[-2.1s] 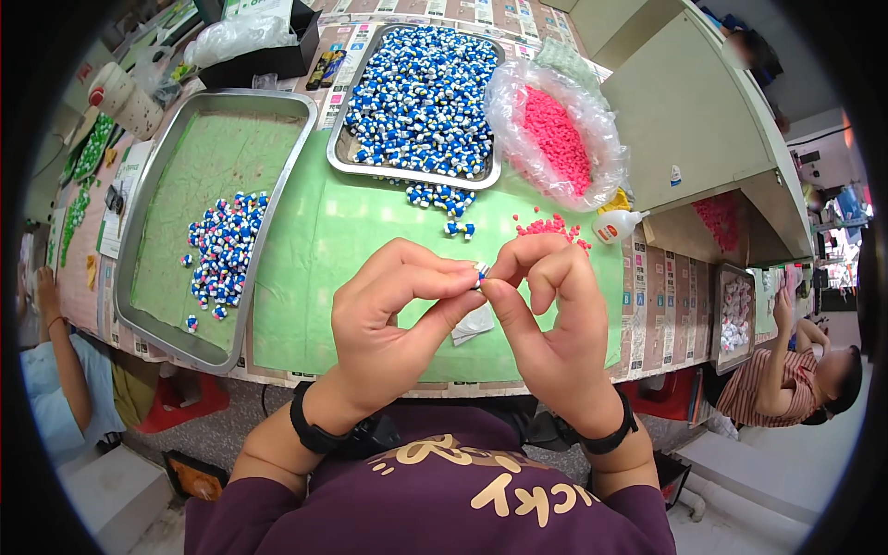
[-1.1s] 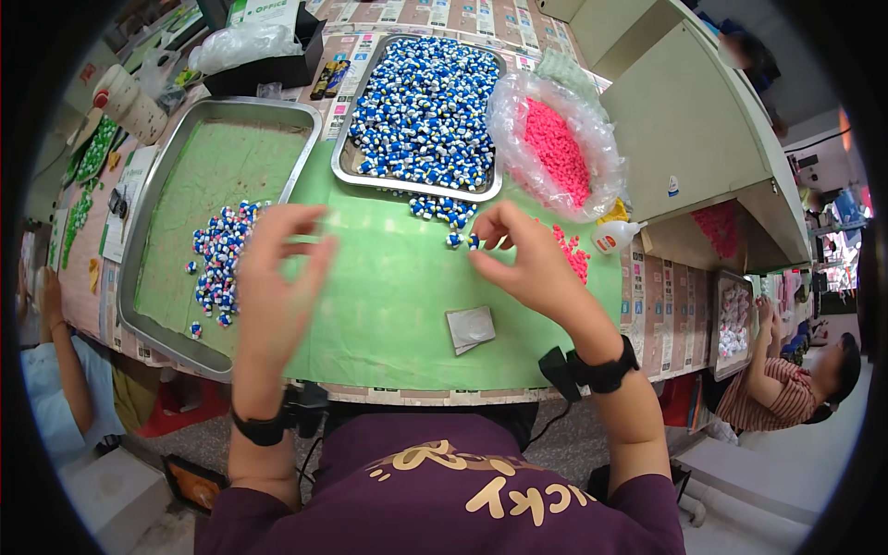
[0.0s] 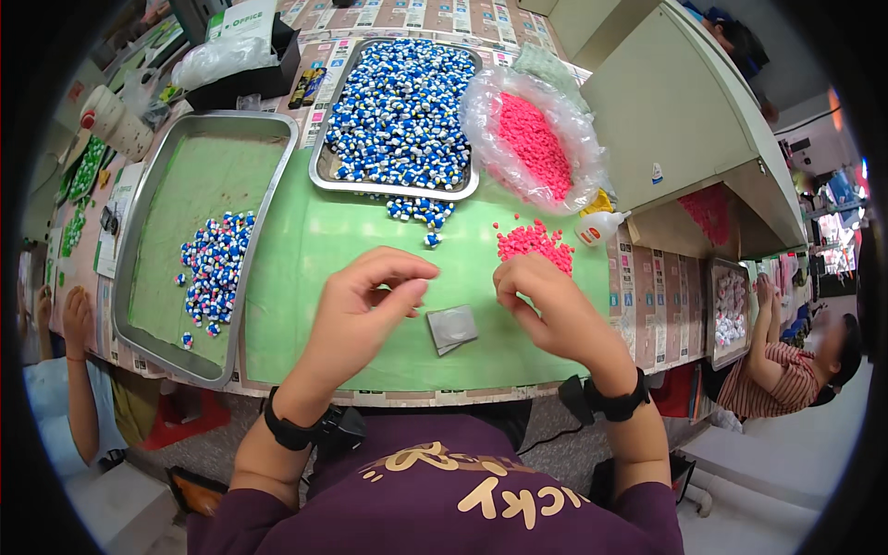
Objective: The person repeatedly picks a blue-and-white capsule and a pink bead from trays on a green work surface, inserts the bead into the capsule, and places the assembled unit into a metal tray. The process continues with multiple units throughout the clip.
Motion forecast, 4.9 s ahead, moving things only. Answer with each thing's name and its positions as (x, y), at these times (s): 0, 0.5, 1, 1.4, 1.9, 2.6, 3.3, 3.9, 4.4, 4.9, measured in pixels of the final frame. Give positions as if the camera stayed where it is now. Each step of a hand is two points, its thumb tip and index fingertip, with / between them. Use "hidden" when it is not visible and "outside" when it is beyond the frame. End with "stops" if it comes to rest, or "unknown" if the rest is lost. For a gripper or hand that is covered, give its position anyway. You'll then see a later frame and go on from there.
blue-and-white capsule: hidden hidden hidden hidden (375, 264) (434, 277) (295, 247) hidden hidden hidden
blue-and-white capsule: (431, 240) (431, 240) (431, 240) (431, 240) (431, 240) (431, 240) (431, 240) (447, 255) hidden hidden
left hand: (420, 284)/(436, 274) (456, 298)/(467, 302) (455, 293)/(465, 294) (446, 292)/(458, 280) (386, 275)/(390, 244) (441, 298)/(435, 267) (301, 258)/(292, 246) (271, 248)/(265, 228) (413, 278)/(412, 270) (418, 281)/(428, 270)
right hand: (514, 305)/(514, 298) (475, 313)/(489, 309) (472, 298)/(497, 303) (486, 296)/(502, 295) (485, 314)/(485, 309) (466, 279)/(502, 279) (470, 235)/(479, 224) (453, 259)/(447, 247) (492, 236)/(494, 220) (515, 219)/(515, 211)

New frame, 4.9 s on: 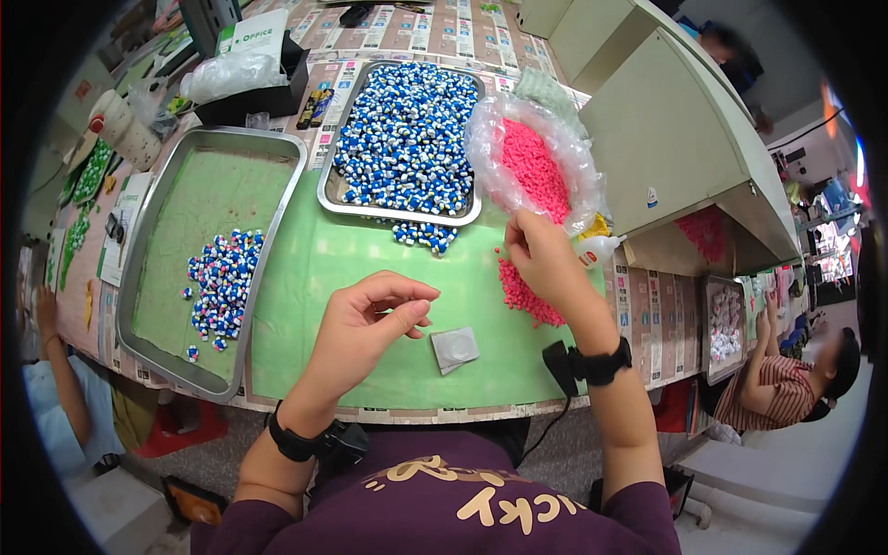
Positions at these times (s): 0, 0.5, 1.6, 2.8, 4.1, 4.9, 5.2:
blue-and-white capsule: hidden hidden hidden (411, 302) (443, 334) hidden hidden
pink bead: hidden hidden (468, 351) (465, 339) (444, 340) hidden hidden
left hand: (423, 304)/(433, 294) (456, 325)/(466, 330) (458, 333)/(469, 357) (410, 311)/(420, 287) (432, 344)/(428, 324) (251, 267)/(241, 255) (417, 288)/(419, 264)
right hand: (515, 243)/(515, 236) (472, 327)/(478, 315) (482, 350)/(481, 339) (477, 337)/(492, 329) (462, 336)/(501, 314) (446, 269)/(436, 256) (442, 276)/(443, 266)

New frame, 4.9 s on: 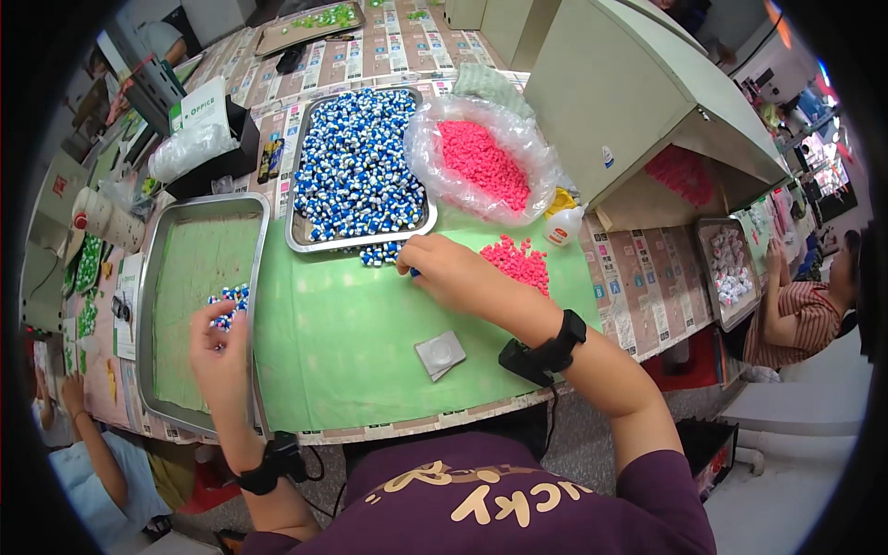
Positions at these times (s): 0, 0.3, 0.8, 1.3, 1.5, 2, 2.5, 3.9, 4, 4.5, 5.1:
blue-and-white capsule: (413, 271) hidden hidden hidden hidden hidden hidden (369, 327) (377, 322) (382, 323) (196, 345)
pink bead: hidden hidden hidden hidden hidden hidden hidden (435, 343) (416, 341) hidden hidden
left hand: (241, 319)/(231, 310) (386, 305)/(383, 283) (340, 227)/(342, 211) (422, 256)/(426, 232) (428, 256)/(431, 233) (414, 246)/(419, 225) (344, 243)/(353, 237) (385, 335)/(382, 306) (394, 337)/(387, 306) (408, 343)/(393, 319) (207, 338)/(191, 329)
right hand: (419, 280)/(406, 270) (412, 288)/(410, 278) (382, 247)/(387, 238) (421, 213)/(423, 213) (424, 212)/(429, 214) (419, 185)/(420, 175) (389, 247)/(388, 233) (450, 338)/(460, 334) (427, 334)/(454, 333) (414, 326)/(444, 331) (463, 262)/(464, 250)

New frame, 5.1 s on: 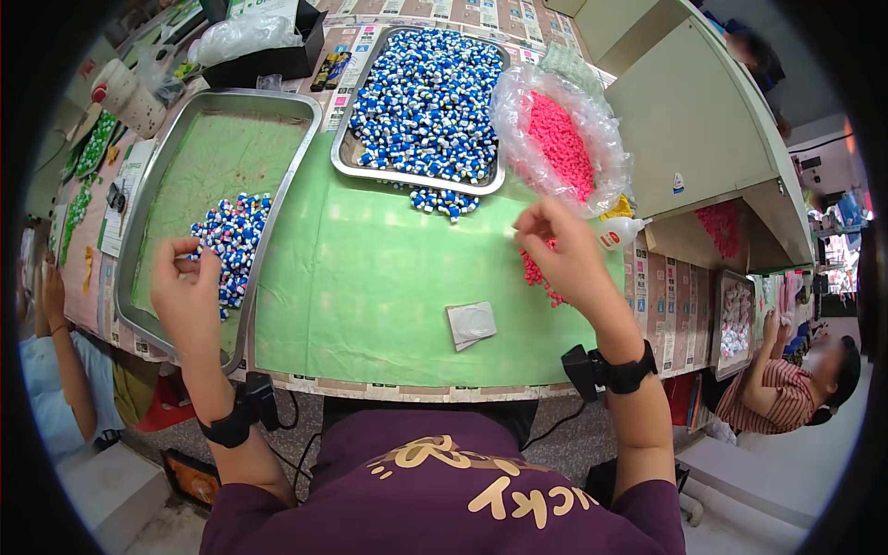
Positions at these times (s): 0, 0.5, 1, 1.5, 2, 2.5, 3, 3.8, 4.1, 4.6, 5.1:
blue-and-white capsule: hidden hidden hidden hidden hidden hidden (434, 263) (475, 265) (470, 278) (206, 253) hidden
blue-and-white capsule: hidden hidden hidden hidden hidden (466, 207) (466, 207) (466, 207) (466, 207) (486, 209) (500, 211)
pink bead: hidden hidden hidden hidden hidden (501, 290) hidden hidden (473, 284) hidden hidden
left hand: (210, 247)/(195, 233) (448, 242)/(461, 229) (428, 254)/(436, 247) (474, 267)/(488, 260) (486, 279)/(496, 285) (468, 281)/(484, 269) (428, 276)/(438, 246) (469, 289)/(464, 259) (462, 300)/(456, 279) (213, 251)/(203, 243) (436, 249)/(433, 222)
right hand: (519, 236)/(524, 225) (536, 217)/(525, 204) (513, 219)/(518, 211) (516, 234)/(522, 227) (508, 291)/(527, 288) (514, 299)/(529, 298) (506, 310)/(508, 307) (491, 272)/(528, 289) (481, 283)/(528, 274) (496, 222)/(483, 214) (502, 217)/(496, 199)

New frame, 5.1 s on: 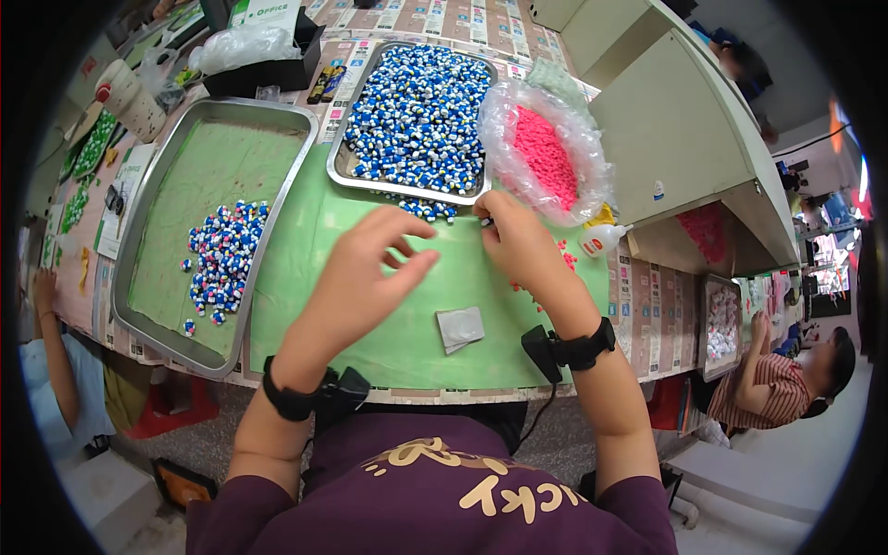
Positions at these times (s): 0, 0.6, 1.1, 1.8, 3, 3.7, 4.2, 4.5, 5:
blue-and-white capsule: (487, 221) hidden hidden hidden hidden hidden (426, 251) (434, 259) (465, 262)
left hand: (426, 255)/(424, 230) (448, 259)/(448, 244) (427, 260)/(434, 250) (455, 270)/(465, 263) (428, 253)/(434, 256) (464, 267)/(462, 271) (426, 264)/(431, 234) (432, 275)/(439, 247) (464, 284)/(455, 251)
right hand: (489, 227)/(483, 209) (504, 259)/(511, 255) (514, 278)/(515, 273) (519, 271)/(516, 267) (457, 276)/(463, 267) (487, 281)/(485, 271) (495, 308)/(494, 305) (489, 308)/(493, 300) (489, 271)/(528, 270)

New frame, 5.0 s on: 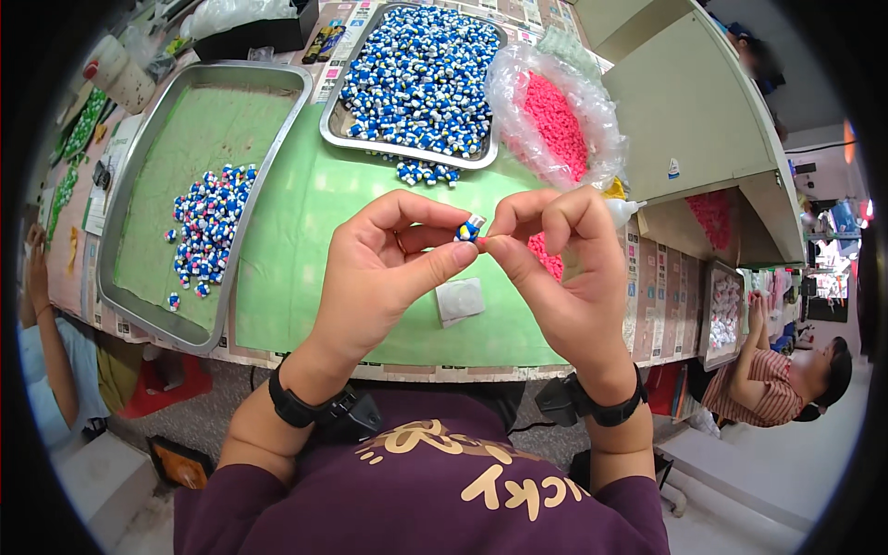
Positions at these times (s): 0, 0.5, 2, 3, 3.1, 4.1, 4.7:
blue-and-white capsule: (469, 229) (450, 252) hidden hidden hidden hidden hidden
small bunch of blue-and-white capsules: (427, 173) (427, 173) (430, 191) (449, 211) stops
left hand: (466, 253)/(457, 216) (435, 263)/(434, 240) (434, 241)/(403, 218) (411, 212)/(413, 194) (410, 214)/(412, 196) (434, 231)/(452, 217) (496, 260)/(504, 262)
right hand: (496, 240)/(540, 240) (477, 250)/(513, 232) (477, 234)/(448, 206) (532, 248)/(534, 244) (530, 247)/(532, 244) (534, 248)/(544, 239) (516, 272)/(533, 266)

